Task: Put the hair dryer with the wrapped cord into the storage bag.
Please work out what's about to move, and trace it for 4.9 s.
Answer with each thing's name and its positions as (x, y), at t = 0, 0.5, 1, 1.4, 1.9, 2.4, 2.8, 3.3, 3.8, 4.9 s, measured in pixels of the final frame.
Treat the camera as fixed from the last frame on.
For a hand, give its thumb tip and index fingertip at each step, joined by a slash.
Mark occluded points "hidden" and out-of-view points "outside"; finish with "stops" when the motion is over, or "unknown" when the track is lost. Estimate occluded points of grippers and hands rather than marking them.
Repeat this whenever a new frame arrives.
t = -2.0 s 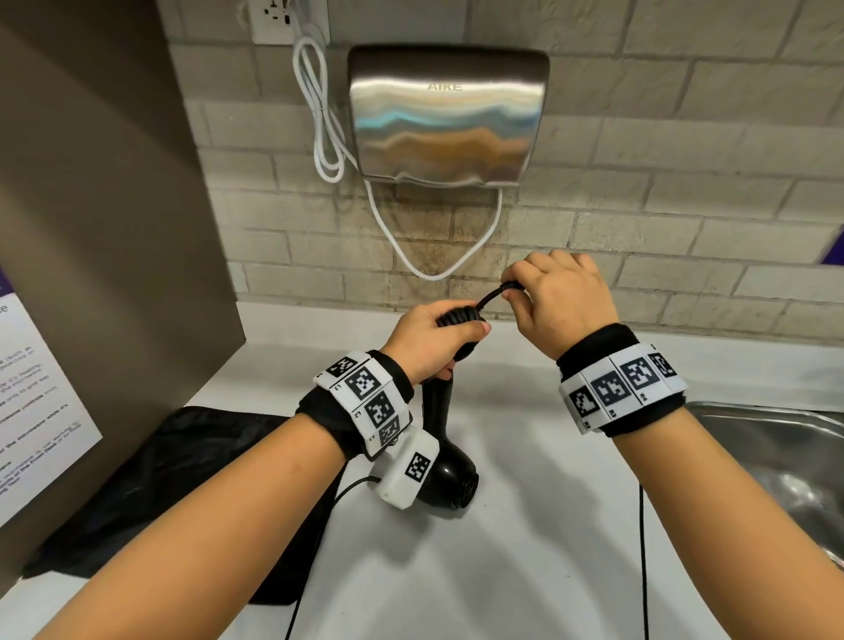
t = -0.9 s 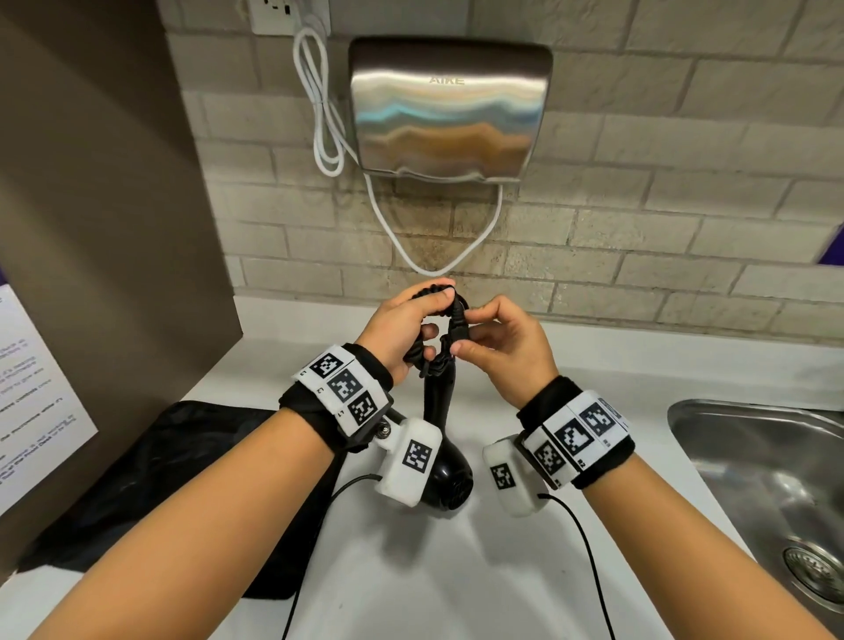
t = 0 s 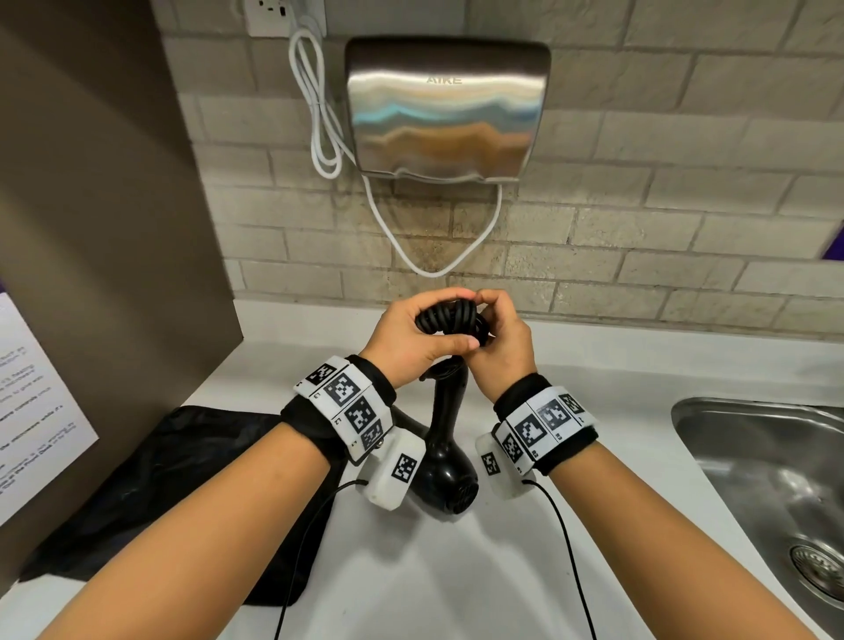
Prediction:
black hair dryer with coiled cord: (439, 442) (440, 441) (438, 438) (454, 447) (483, 478) (490, 496) (519, 486) (529, 475) (534, 466) (534, 450)
left hand: (476, 343)/(477, 293) (463, 340)/(458, 296) (453, 332)/(442, 294) (450, 330)/(441, 298) (446, 357)/(440, 328) (411, 407)/(400, 383) (404, 432)/(401, 421) (409, 457)/(415, 463) (425, 470)/(416, 465) (442, 487)/(429, 469)
right hand: (456, 336)/(470, 306) (456, 390)/(485, 345) (425, 485)/(453, 435) (457, 490)/(476, 452) (522, 495)/(516, 467) (517, 496)/(516, 469) (544, 472)/(541, 441) (539, 479)/(567, 436) (544, 484)/(565, 442) (519, 493)/(528, 463)

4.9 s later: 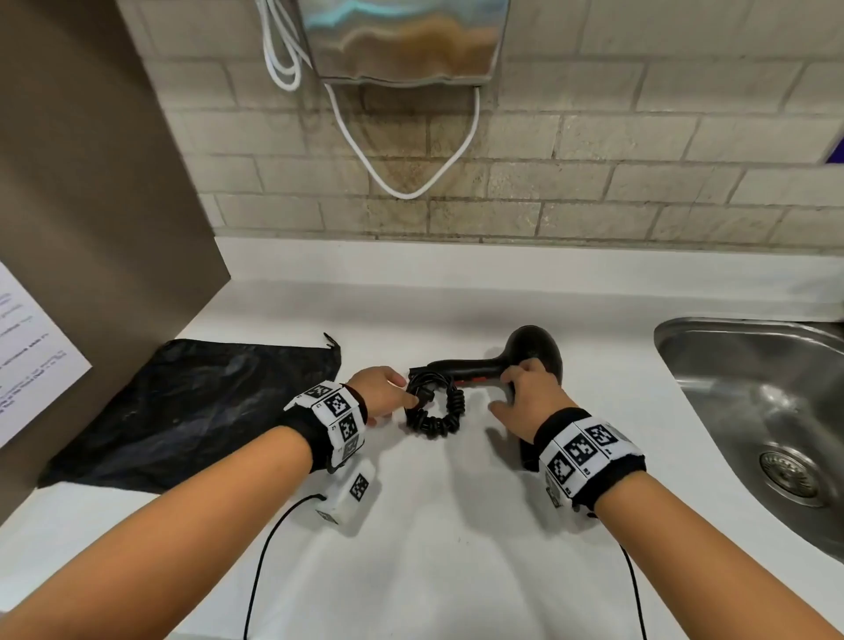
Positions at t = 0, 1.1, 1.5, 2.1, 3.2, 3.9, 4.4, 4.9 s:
black hair dryer with coiled cord: (512, 367) (529, 372) stops
black fabric storage bag: (198, 412) (252, 426) (260, 400) (276, 414) (309, 412) (316, 411) (315, 369) (310, 357)
left hand: (418, 399)/(408, 386) (247, 374)/(266, 342) (263, 320)/(268, 314) (308, 353)/(324, 334) (210, 313)/(207, 327) (319, 360)/(331, 355) (241, 334)/(287, 316) (269, 312)/(259, 282)
right hand: (490, 402)/(502, 377) (306, 361)/(308, 351) (307, 339)/(304, 336) (350, 354)/(352, 334) (411, 371)/(395, 373) (345, 365)/(319, 331) (385, 347)/(385, 327) (351, 335)/(351, 341)

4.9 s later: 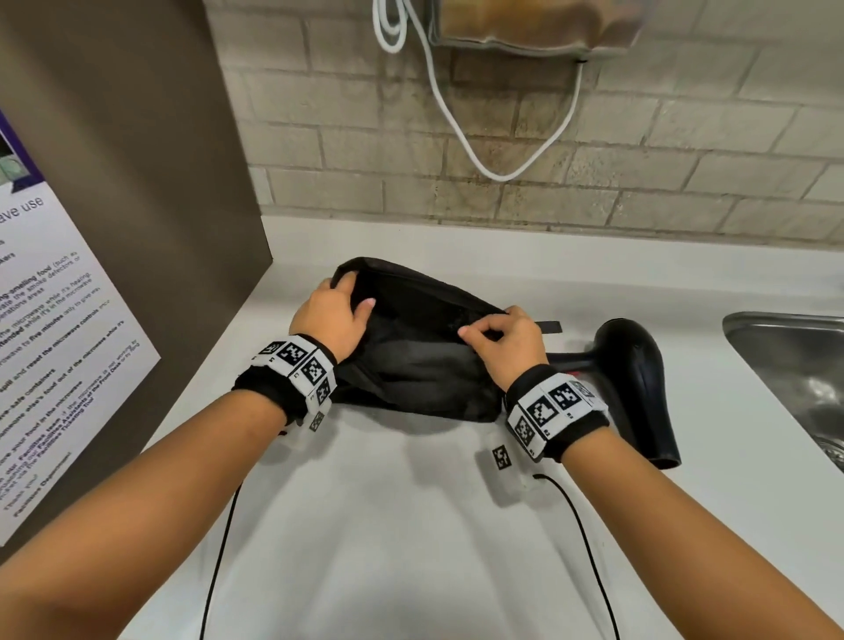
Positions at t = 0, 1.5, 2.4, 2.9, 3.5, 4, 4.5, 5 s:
black hair dryer with coiled cord: (617, 368) (617, 368) (617, 368) (617, 368) (618, 355) (619, 349) (643, 298) (527, 285)
black fabric storage bag: (415, 350) (422, 359) (414, 339) (422, 355) (431, 356) (434, 355) (436, 351) (457, 374)
left hand: (367, 300)/(349, 267) (348, 353)/(379, 359) (355, 340)/(356, 298) (382, 362)/(385, 312) (386, 360)/(388, 309) (391, 360)/(390, 310) (393, 357)/(393, 310) (411, 363)/(423, 324)
right hand: (465, 327)/(464, 333) (481, 388)/(484, 347) (550, 344)/(552, 329) (547, 365)/(562, 349) (525, 395)/(564, 352) (573, 406)/(569, 380) (566, 303)/(583, 278) (543, 220)/(557, 205)

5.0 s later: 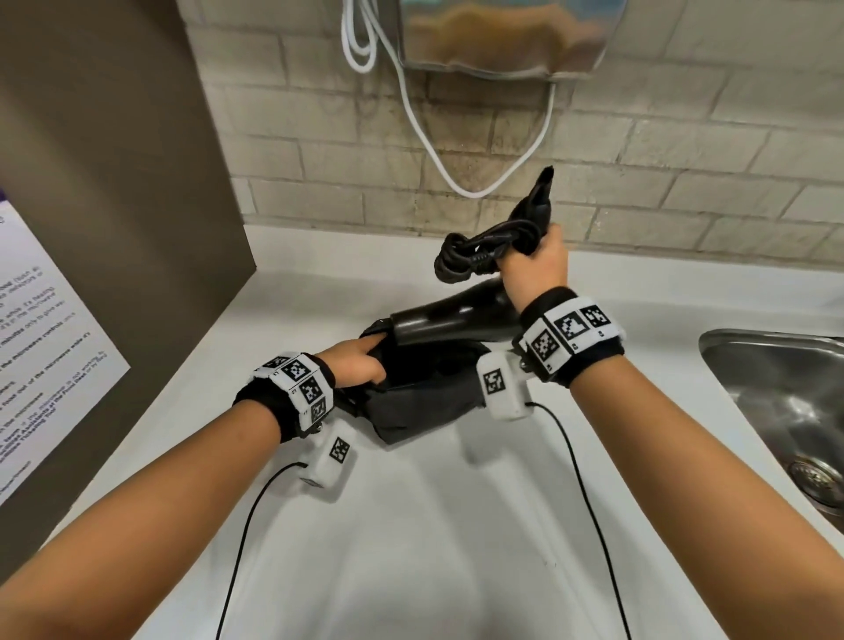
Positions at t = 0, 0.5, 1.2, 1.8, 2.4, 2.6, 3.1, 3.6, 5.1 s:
black hair dryer with coiled cord: (491, 303) (461, 341) (425, 337) (424, 332) (439, 352) (436, 353) (431, 356) (424, 333) (468, 333)
black fabric storage bag: (422, 389) (413, 384) (390, 372) (393, 382) (406, 387) (406, 390) (403, 387) (423, 358) (413, 350)
left hand: (375, 378)/(392, 339) (372, 363)/(398, 309) (363, 316)/(399, 277) (408, 342)/(410, 301) (429, 326)/(420, 284) (437, 333)/(435, 280) (428, 329)/(430, 296) (418, 326)/(409, 287) (314, 294)/(357, 278)
right hand: (502, 242)/(517, 227) (475, 295)/(487, 281) (434, 307)/(453, 294) (405, 332)/(437, 304) (480, 389)/(463, 346) (476, 393)/(458, 342) (478, 388)/(477, 383) (522, 302)/(518, 314) (497, 275)/(502, 300)

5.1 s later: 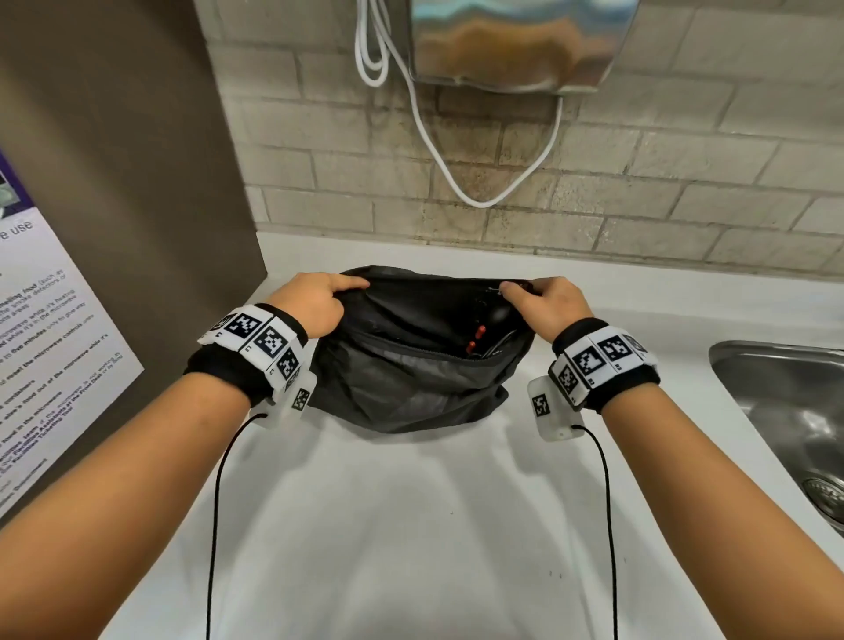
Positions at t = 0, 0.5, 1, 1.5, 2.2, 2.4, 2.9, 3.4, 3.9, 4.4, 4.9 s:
black hair dryer with coiled cord: (475, 340) (429, 363) (431, 327) (433, 292) (418, 302) (406, 305) (404, 300) (405, 315) (413, 317) hidden hidden
black fabric storage bag: (419, 356) (414, 341) (415, 356) (433, 350) (417, 355) (403, 352) (402, 346) (401, 351) (405, 349) (382, 354) (377, 358)
left hand: (323, 299)/(366, 285) (337, 291)/(366, 281) (416, 316)/(420, 286) (418, 292)/(409, 299) (396, 295)/(402, 269) (335, 270)/(353, 244) (347, 245)/(350, 243) (381, 261)/(379, 258) (355, 294)/(367, 279) (359, 284)/(349, 277) (351, 309)/(361, 281)
right hand: (504, 283)/(509, 308) (468, 325)/(463, 319) (408, 295)/(430, 297) (476, 288)/(466, 287) (414, 308)/(420, 278) (414, 301)/(421, 270) (423, 268)/(420, 255) (416, 270)/(412, 252) (419, 264)/(412, 256) (380, 289)/(366, 264) (361, 304)/(358, 278)

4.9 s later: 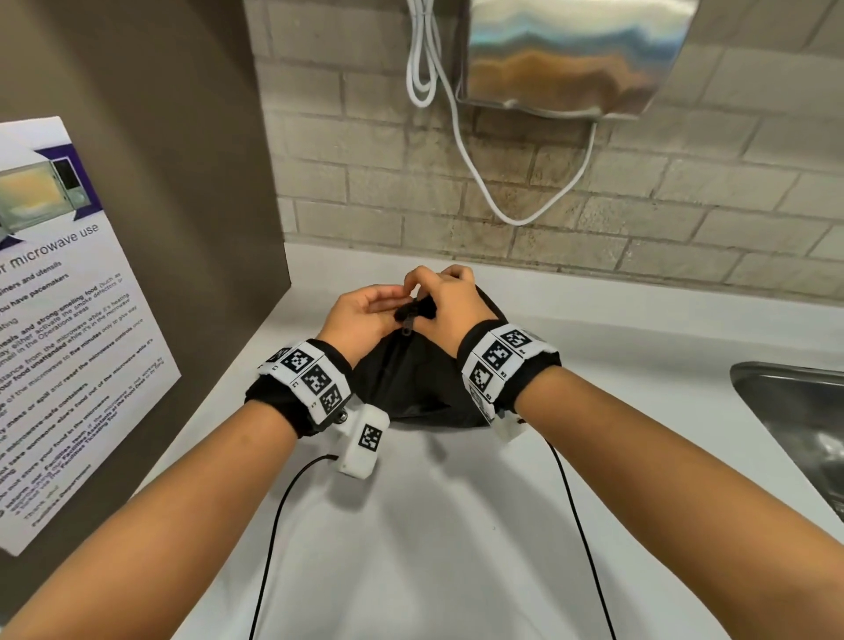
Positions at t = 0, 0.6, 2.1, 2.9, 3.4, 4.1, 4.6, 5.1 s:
black fabric storage bag: (422, 369) (412, 368) (442, 349) (440, 353) (441, 347) (440, 341) (439, 336) (376, 344)
left hand: (398, 320)/(407, 292) (405, 302)/(402, 293) (417, 277)/(424, 278) (352, 311)/(354, 315) (323, 314)/(348, 314) (359, 319)/(357, 277) (347, 310)/(362, 295) (282, 303)/(302, 287)
right hand: (409, 315)/(406, 290) (406, 294)/(411, 294) (493, 256)/(491, 262) (543, 280)/(554, 275) (587, 319)/(550, 327) (562, 324)/(531, 335) (538, 336)/(531, 328) (461, 324)/(448, 310)

